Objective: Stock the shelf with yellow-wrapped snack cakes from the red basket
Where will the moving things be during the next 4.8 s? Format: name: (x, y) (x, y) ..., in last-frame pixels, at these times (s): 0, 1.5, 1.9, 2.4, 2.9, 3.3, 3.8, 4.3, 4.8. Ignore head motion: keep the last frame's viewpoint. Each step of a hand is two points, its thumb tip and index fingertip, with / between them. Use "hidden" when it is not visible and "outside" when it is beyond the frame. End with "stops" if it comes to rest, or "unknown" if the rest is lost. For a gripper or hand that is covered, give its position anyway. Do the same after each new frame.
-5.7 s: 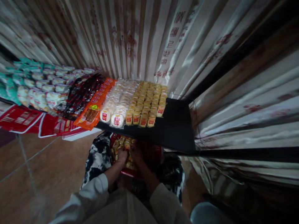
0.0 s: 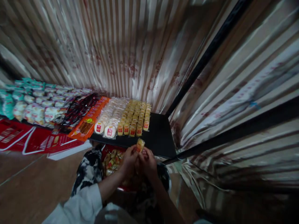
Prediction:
yellow-wrapped snack cake: (140, 145) (145, 129) stops
yellow-wrapped snack cake: hidden hidden hidden hidden hidden hidden (129, 162) (132, 155) (147, 135)
left hand: (138, 151)/(138, 147) (148, 140)/(148, 134) (142, 151)/(144, 149) (119, 168)/(121, 165) (111, 171)/(113, 171) (115, 170)/(119, 166) (123, 167)/(127, 157) (129, 156)/(132, 147) (142, 142)/(145, 134)
right hand: (141, 153)/(141, 148) (147, 135)/(149, 128) (143, 150)/(141, 142) (123, 169)/(120, 167) (118, 178)/(115, 174) (121, 165)/(119, 166) (131, 163)/(131, 158) (136, 158)/(135, 155) (148, 138)/(149, 135)

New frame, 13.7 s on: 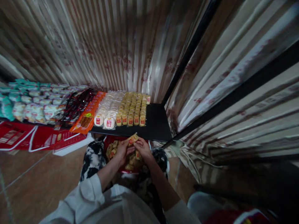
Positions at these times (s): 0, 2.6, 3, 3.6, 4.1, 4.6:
yellow-wrapped snack cake: (133, 139) (150, 101) stops

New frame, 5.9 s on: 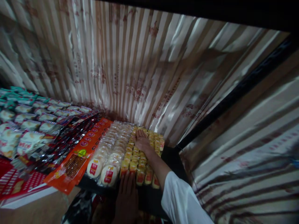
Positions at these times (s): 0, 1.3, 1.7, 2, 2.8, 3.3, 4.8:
left hand: (133, 188)/(136, 175) (142, 196)/(146, 183) (142, 194)/(145, 181) stops
right hand: (133, 135)/(137, 131) (139, 147)/(137, 144) (144, 144)/(142, 142) (143, 145)/(141, 143) (142, 136)/(141, 137) (142, 132)/(142, 134) (146, 145)/(142, 146)

